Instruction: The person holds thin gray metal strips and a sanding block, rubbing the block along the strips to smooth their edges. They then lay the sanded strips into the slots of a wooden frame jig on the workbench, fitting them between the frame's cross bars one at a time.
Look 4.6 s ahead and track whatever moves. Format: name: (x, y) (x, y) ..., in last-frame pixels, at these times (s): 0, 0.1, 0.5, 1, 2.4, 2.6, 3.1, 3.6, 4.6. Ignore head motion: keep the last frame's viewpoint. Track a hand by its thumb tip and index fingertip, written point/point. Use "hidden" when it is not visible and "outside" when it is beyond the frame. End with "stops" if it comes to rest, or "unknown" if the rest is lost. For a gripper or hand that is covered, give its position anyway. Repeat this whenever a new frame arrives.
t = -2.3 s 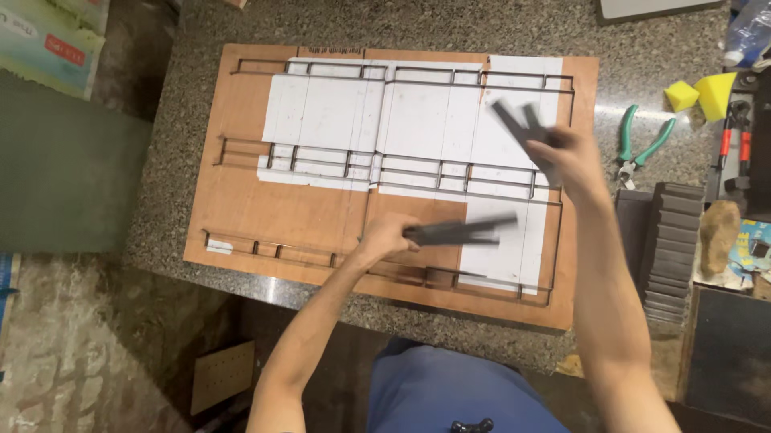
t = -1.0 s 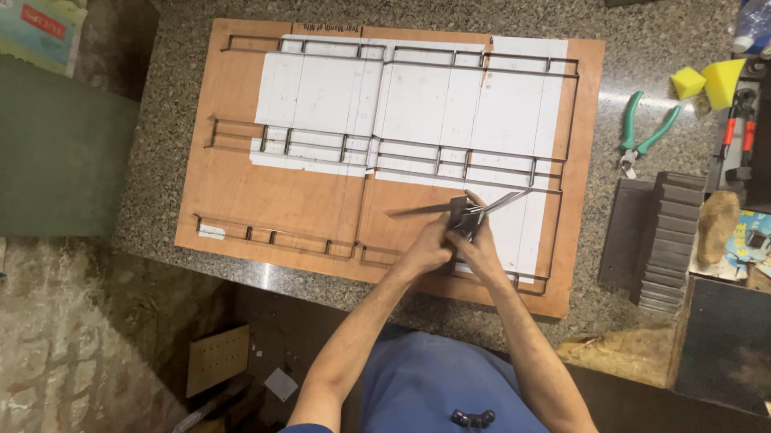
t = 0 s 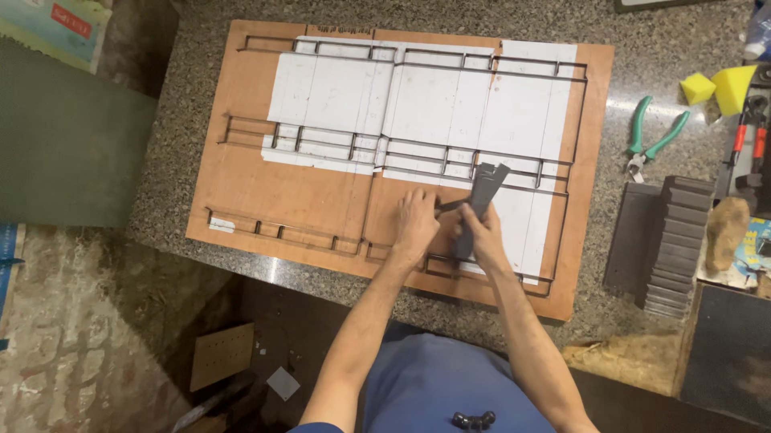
bunch of gray metal strips: (479, 204) (490, 200) (474, 205) (493, 198) (482, 226) (489, 236) (586, 222) (560, 205) (579, 218)
left hand: (435, 212)/(435, 198) (438, 211)/(438, 203) (454, 220)/(464, 206) (468, 217)/(475, 197) (497, 239)/(502, 221) (496, 243)/(500, 235) (498, 309)/(505, 265) (456, 315)/(465, 275) (492, 309)/(491, 285)
right hand: (465, 204)/(465, 204) (479, 201)/(475, 202) (469, 209)/(471, 192) (483, 207)/(480, 190) (472, 230)/(478, 213) (479, 259)/(487, 246) (578, 247)/(589, 250) (567, 224)/(579, 216) (685, 265)/(716, 278)

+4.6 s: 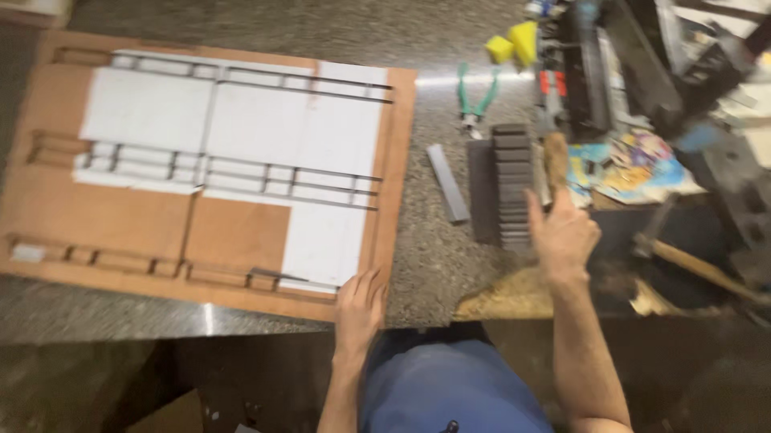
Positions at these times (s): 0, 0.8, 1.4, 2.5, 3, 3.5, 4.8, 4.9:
wooden die board with white paper and metal rules: (211, 178) (293, 205) stops
worn tan wooden block: (555, 162) (549, 159) (575, 172) (438, 256) (430, 255) (419, 226) (351, 256) (353, 251)
thin gray metal strip: hidden (421, 178) (320, 270) (325, 233) (318, 240) (335, 231) stops
left hand: (383, 289)/(376, 266) (419, 184)/(411, 184) (320, 277)/(314, 273) (333, 247)/(327, 244) (321, 255)/(317, 247) (338, 251)/(334, 242) (319, 329)/(310, 327) (319, 331)/(311, 327)
right hand: (529, 197)/(557, 201) (538, 180)/(560, 166) (590, 167)/(575, 173) (454, 249)/(440, 245) (435, 258)/(431, 251) (431, 240)/(421, 211) (382, 263)/(356, 252) (376, 266)/(356, 254)

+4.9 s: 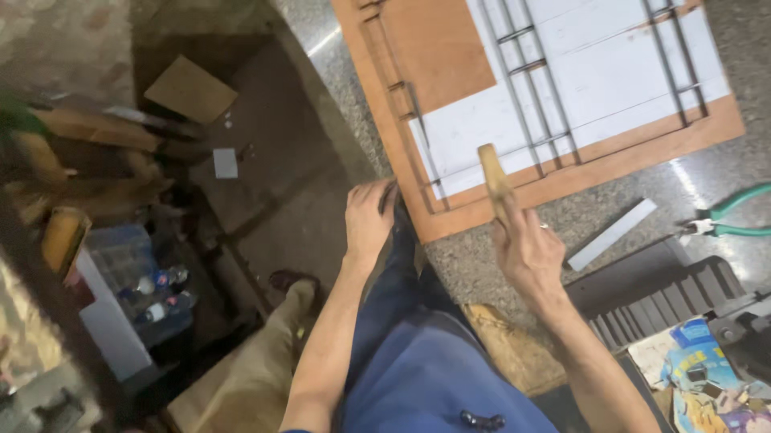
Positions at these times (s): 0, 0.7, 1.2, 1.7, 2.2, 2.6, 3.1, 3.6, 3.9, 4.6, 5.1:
worn tan wooden block: (496, 184) (474, 193) (596, 250) (693, 330) (549, 244) (474, 167) (512, 184) (439, 125) (486, 144) (474, 137) (476, 176)
thin gray metal strip: hidden hidden hidden (613, 214) (455, 112) (399, 69) (418, 82) (391, 67) (376, 89) (370, 103) (391, 101)
left hand: (394, 193)/(393, 182) (391, 198)/(391, 191) (525, 217)/(521, 209) (603, 224)/(590, 216) (457, 130)/(442, 112) (394, 83)/(391, 73) (399, 98)/(406, 79) (381, 88)/(377, 65) (370, 104)/(366, 85) (366, 117)/(359, 98) (385, 115)/(381, 97)
right hand: (493, 217)/(502, 191) (478, 227)/(480, 197) (592, 282)/(619, 267) (690, 364)/(705, 356) (558, 273)/(570, 252) (483, 196)/(492, 166) (518, 209)/(531, 186) (447, 134)/(450, 115) (501, 141)/(495, 130) (500, 134)/(488, 132) (504, 172)/(491, 163)

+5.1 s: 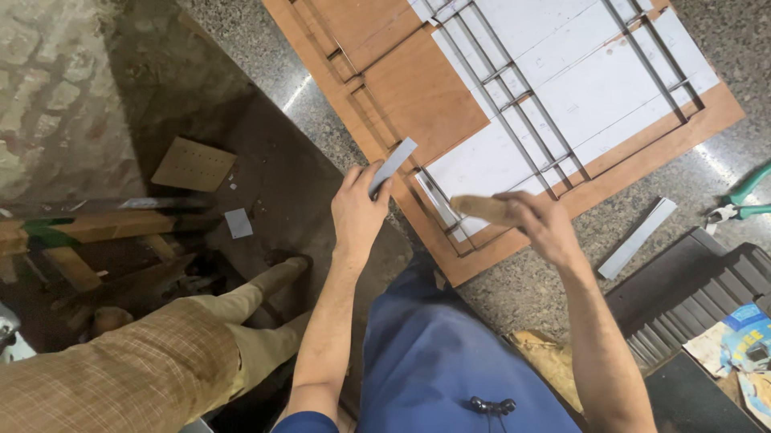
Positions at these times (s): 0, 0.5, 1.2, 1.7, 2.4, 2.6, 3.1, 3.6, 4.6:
worn tan wooden block: (488, 210) (489, 212) (556, 234) (560, 233) (517, 214) (517, 215) (533, 189) (505, 110) (464, 165)
thin gray metal strip: (393, 165) (420, 161) (453, 152) (449, 132) (472, 133) (468, 132) (476, 131) (473, 131) (468, 136)
slim dark pointed metal tool: (440, 195) (440, 195) (449, 189) (465, 188) stops
left hand: (390, 179)/(382, 163) (416, 177)/(406, 158) (436, 169)/(428, 155) (449, 156)/(442, 132) (454, 148)/(459, 133) (453, 146)/(453, 137) (457, 145)/(459, 142) (448, 149)/(456, 141) (364, 189)/(359, 180)
right hand: (514, 203)/(500, 194) (515, 213)/(506, 198) (589, 249)/(582, 232) (592, 250)/(587, 233) (541, 226)/(535, 212) (540, 227)/(535, 213) (534, 212)/(557, 177) (508, 148)/(515, 114) (470, 192)/(467, 165)

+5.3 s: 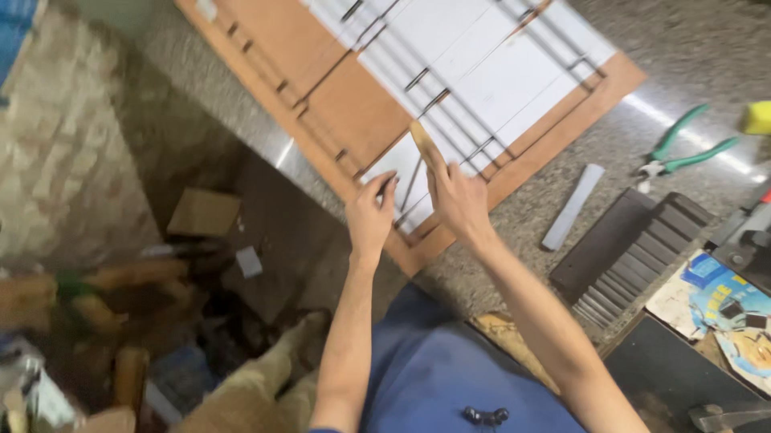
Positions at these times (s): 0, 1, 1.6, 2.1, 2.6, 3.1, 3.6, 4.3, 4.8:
worn tan wooden block: (428, 150) (576, 252) (463, 147) (462, 186) (457, 192) (470, 150) (419, 85) (421, 94) (415, 99)
thin gray metal strip: hidden (497, 161) (297, 109) (330, 74) (353, 79) (372, 86) (372, 98) stops
left hand: (393, 180)/(392, 171) (469, 175)/(470, 159) (323, 141)/(320, 134) (360, 115)/(353, 103) (370, 126)/(369, 118) (374, 139)/(379, 126) (379, 146)/(385, 127) (382, 139)/(386, 121) (382, 136)/(387, 120)
right hand: (436, 175)/(435, 144) (589, 281)/(601, 256) (480, 167)/(485, 145) (473, 194)/(481, 184) (458, 199)/(467, 191) (469, 171)/(487, 143) (427, 119)/(425, 80) (433, 129)/(428, 99) (440, 129)/(419, 99)

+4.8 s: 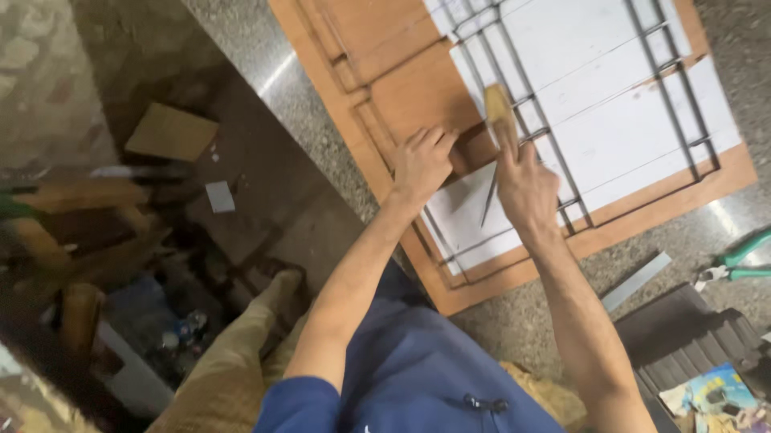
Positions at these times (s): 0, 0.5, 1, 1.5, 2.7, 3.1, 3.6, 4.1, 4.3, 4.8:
worn tan wooden block: (501, 123) (541, 127) (512, 120) (485, 135) (441, 159) (449, 151) (450, 146) (501, 138) (489, 153) (524, 155)
left hand: (442, 147)/(455, 131) (444, 151)/(445, 137) (439, 146)/(450, 120) (372, 143)/(356, 124) (359, 143)/(351, 124) (362, 142)/(353, 126) (358, 142)/(354, 127) (358, 145)/(353, 126) (360, 141)/(351, 123) (362, 138)/(358, 123)
right hand: (518, 166)/(508, 126) (528, 154)/(534, 125) (501, 162)/(518, 125) (492, 179)/(492, 139) (455, 194)/(442, 159) (459, 193)/(454, 167) (461, 192)/(458, 155) (494, 175)/(516, 145) (486, 182)/(502, 144) (507, 194)/(544, 166)

